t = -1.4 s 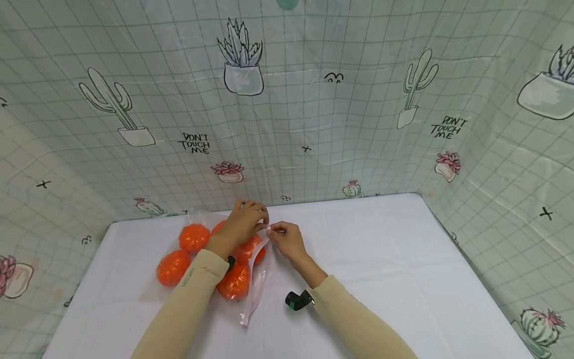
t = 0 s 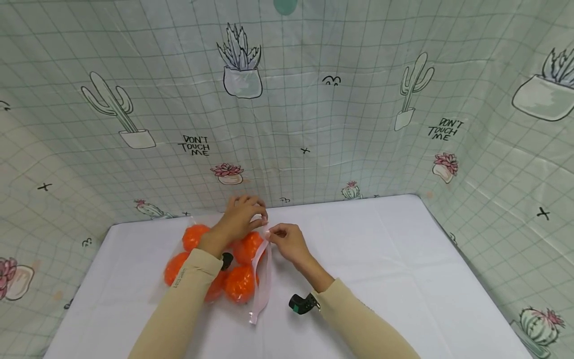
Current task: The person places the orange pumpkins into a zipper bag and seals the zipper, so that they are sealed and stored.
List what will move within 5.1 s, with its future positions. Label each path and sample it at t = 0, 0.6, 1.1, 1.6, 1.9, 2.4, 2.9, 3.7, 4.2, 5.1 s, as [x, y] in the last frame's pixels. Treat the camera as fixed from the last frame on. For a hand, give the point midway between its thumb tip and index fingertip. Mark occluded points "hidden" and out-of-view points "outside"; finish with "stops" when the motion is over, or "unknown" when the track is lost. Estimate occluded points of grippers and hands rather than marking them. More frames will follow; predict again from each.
left hand: [269, 221] [266, 219] [264, 213] [257, 207] [255, 208] [258, 208] [259, 209] [255, 207] [254, 207] [248, 205]
right hand: [270, 234] [270, 233] [272, 239] [273, 251] [274, 255] [275, 254] [274, 259] [275, 275] [278, 283] [283, 304]

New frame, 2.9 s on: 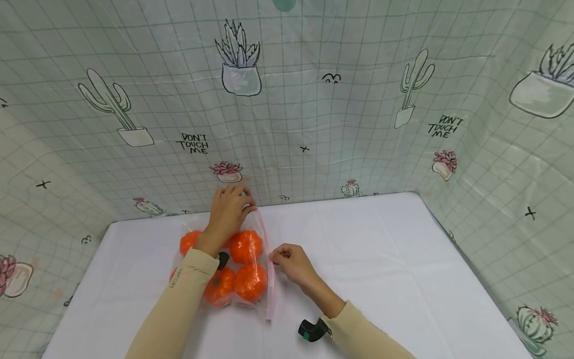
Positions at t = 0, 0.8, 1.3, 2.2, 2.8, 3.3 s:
left hand: [259, 207] [254, 205] [253, 205] [247, 203] [256, 208] [259, 214]
right hand: [274, 257] [275, 273] [278, 281] [282, 302] [279, 311] [278, 315]

